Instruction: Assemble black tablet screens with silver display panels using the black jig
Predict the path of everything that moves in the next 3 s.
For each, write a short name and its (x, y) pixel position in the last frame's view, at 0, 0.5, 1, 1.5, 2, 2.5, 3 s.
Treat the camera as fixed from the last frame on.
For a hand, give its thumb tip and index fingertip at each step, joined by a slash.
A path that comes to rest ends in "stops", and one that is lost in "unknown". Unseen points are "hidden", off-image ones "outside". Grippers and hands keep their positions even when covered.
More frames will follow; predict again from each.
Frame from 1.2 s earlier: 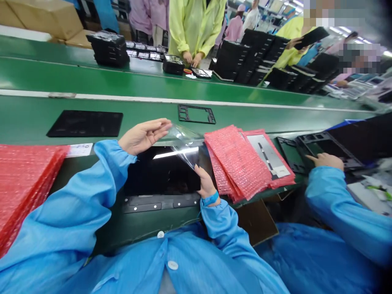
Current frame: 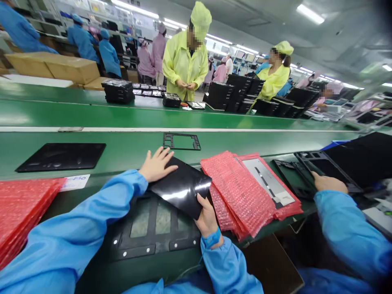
black tablet screen: (179, 185) (169, 185) (173, 186) (183, 180) (197, 172) (172, 203) (165, 214)
black plastic tablet frame: (181, 141) (178, 141) (165, 144) (135, 180) (159, 217) (136, 235) hidden
left hand: (175, 164)/(172, 154) (173, 139)/(161, 135) (145, 137)/(148, 141) (109, 178)/(115, 169) (126, 212)/(131, 200) (121, 195)/(142, 193) (134, 215)/(133, 200)
right hand: (197, 193)/(200, 182) (199, 194)/(197, 189) (200, 194)/(197, 190) (208, 193)/(202, 191) (212, 200)/(218, 189) (205, 203)/(201, 197) (185, 214)/(194, 195)

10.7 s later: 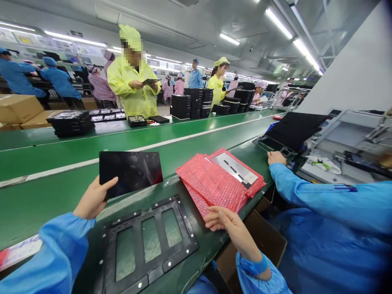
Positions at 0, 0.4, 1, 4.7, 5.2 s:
black tablet screen: (131, 172) (129, 174) (34, 213) stops
black tablet screen: hidden hidden hidden (94, 275) (104, 266)
left hand: (120, 179)/(118, 172) (114, 175)/(113, 174) (153, 176)/(151, 171) (97, 249)/(103, 242) (113, 231)/(112, 232)
right hand: (218, 210)/(207, 210) (236, 205)/(223, 203) (215, 194)/(216, 181) unknown

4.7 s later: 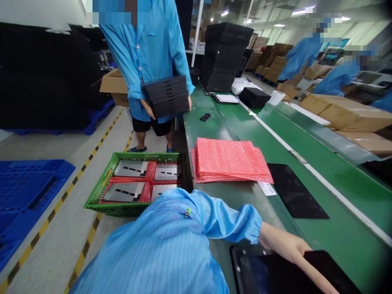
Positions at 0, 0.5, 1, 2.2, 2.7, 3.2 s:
black tablet screen: (288, 274) (269, 257) outside outside outside outside
left hand: (327, 291)/outside (313, 280)/(317, 284) outside (308, 282)/(301, 263) unknown

